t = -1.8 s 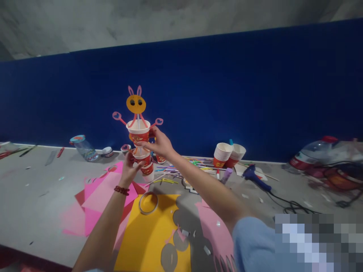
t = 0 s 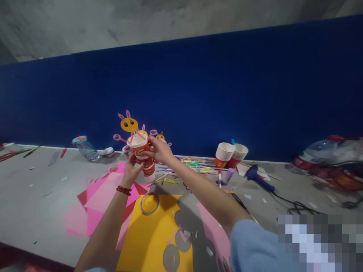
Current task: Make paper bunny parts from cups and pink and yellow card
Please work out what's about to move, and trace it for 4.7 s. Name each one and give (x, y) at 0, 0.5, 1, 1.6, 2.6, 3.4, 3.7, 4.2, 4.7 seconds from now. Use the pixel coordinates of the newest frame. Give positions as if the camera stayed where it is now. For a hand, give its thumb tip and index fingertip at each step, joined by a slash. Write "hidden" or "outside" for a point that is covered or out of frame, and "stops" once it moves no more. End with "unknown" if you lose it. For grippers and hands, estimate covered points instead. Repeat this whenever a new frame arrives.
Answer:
left hand: (154, 162)/(148, 153) (154, 161)/(148, 151) (155, 162)/(148, 152) (155, 162)/(149, 152) (154, 173)/(143, 160) (208, 271)/(215, 240) (202, 238)/(209, 226) (206, 193)/(208, 183) (219, 208)/(219, 204)

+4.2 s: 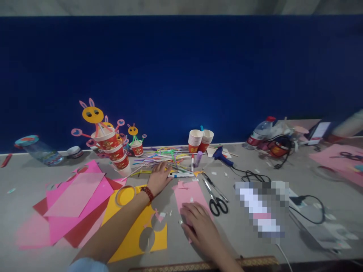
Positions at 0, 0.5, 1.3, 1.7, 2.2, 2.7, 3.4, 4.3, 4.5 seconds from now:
pink card with ear shapes cut out: (191, 199) (191, 199) (191, 199) (191, 199) (186, 210) (178, 195) (173, 179) (147, 173) (148, 176)
left hand: (180, 177)/(182, 168) (191, 188)/(191, 185) (191, 202)/(194, 202) (181, 198)/(182, 192) (183, 195)/(184, 194) (152, 213)/(158, 208) (181, 251)/(183, 217) (155, 178)/(157, 182) (157, 181)/(160, 182)
right hand: (194, 224)/(188, 213) (194, 224)/(188, 213) (202, 215)/(198, 202) (204, 214)/(199, 200) (203, 205)/(205, 187) (200, 187)/(190, 184) (196, 176)/(191, 171) (168, 241)/(160, 226) (172, 247)/(164, 224)

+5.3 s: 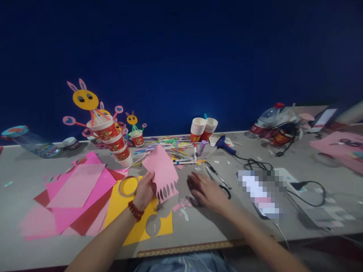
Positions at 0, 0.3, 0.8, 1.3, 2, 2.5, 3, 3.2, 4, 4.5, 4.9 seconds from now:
pink card with ear shapes cut out: (161, 172) (158, 168) (160, 169) (160, 169) (161, 170) (153, 169) (170, 181) (178, 211) (175, 220) (146, 182) (159, 187)
bunch of small paper scraps: (184, 207) (183, 209) (185, 203) (185, 203) (185, 203) (185, 202) (186, 204) (185, 204) (183, 202) (181, 201) (191, 202)
left hand: (163, 172)/(162, 174) (162, 171)/(164, 172) (163, 171)/(166, 171) (164, 172)/(165, 171) (163, 171)/(165, 171) (163, 172)/(163, 176) (175, 185)/(170, 185) (186, 193)/(185, 190) (182, 197)/(192, 197) (158, 176)/(157, 181) (163, 179)/(164, 179)
right hand: (201, 194)/(198, 181) (197, 196)/(193, 188) (205, 178)/(201, 173) (210, 182)/(203, 179) (205, 177)/(203, 175) (205, 183)/(198, 178) unknown

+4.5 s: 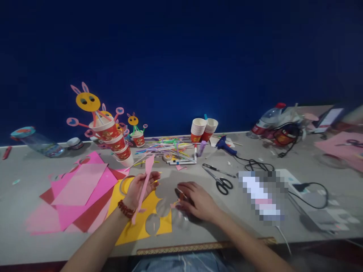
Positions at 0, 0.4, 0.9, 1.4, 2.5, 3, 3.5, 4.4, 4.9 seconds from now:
pink card with ear shapes cut out: (145, 181) (158, 186) (173, 187) (180, 195) (187, 195) stops
plain red paper cup with white inside: (198, 128) (198, 128) (198, 128) (198, 128) (198, 128) (198, 128) (197, 128) (183, 170) (183, 191)
bunch of small paper scraps: (180, 201) (190, 202) (202, 188) (204, 195) (205, 195) (208, 192) stops
left hand: (157, 176)/(156, 180) (162, 179)/(164, 178) (172, 181)/(170, 186) (178, 191)/(178, 179) (183, 194)/(182, 178) (187, 206)/(189, 193) (184, 201)/(188, 191) (188, 201)/(177, 171) (194, 203)/(188, 176)
right hand: (189, 204)/(185, 193) (200, 205)/(195, 202) (203, 211)/(196, 194) (209, 200)/(205, 186) (213, 200)/(209, 187) (224, 164)/(220, 159) (212, 127)/(212, 128) (202, 170)/(200, 172) (209, 194)/(210, 184)

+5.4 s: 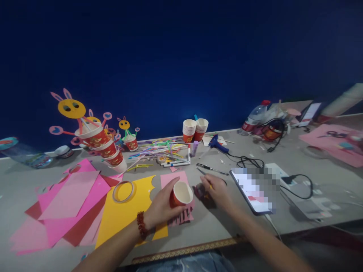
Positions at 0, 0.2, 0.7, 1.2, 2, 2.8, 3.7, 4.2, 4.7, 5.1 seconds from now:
plain red paper cup with white inside: (181, 196) (189, 191) (191, 185) (171, 179) (179, 186) (175, 183) (178, 184) (176, 185) (179, 188) (173, 183)
bunch of small paper scraps: (202, 190) (200, 188) (185, 183) (173, 179) hidden (176, 184) (178, 184) (177, 185) (179, 189) (174, 183)
left hand: (193, 207)/(189, 178) (202, 206)/(201, 180) (209, 196)/(204, 170) (186, 189)/(178, 169) (193, 196)/(189, 172) (188, 194)/(181, 171) (189, 195)/(184, 171) (188, 196)/(182, 173) (192, 199)/(187, 174) (186, 194)/(179, 171)
right hand: (211, 179)/(212, 188) (199, 177)/(202, 183) (198, 179)/(197, 181) (209, 193)/(207, 189) (191, 182)/(187, 185) (218, 196)/(216, 197) (218, 194)/(216, 195) (221, 195)/(216, 195) unknown

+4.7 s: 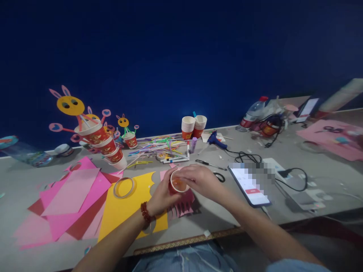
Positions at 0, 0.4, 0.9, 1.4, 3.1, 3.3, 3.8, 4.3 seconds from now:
plain red paper cup with white inside: (179, 183) (173, 178) (182, 189) (183, 183) (131, 176) (131, 177) (151, 181) (166, 179)
bunch of small paper scraps: (179, 184) (174, 178) (182, 189) (184, 185) hidden hidden (152, 181) hidden
left hand: (191, 193)/(187, 169) (185, 188)/(179, 167) (194, 201)/(190, 175) (197, 196)/(187, 169) (145, 175)/(135, 164) (145, 176)/(134, 166) (165, 186)/(156, 167) (180, 186)/(171, 167)

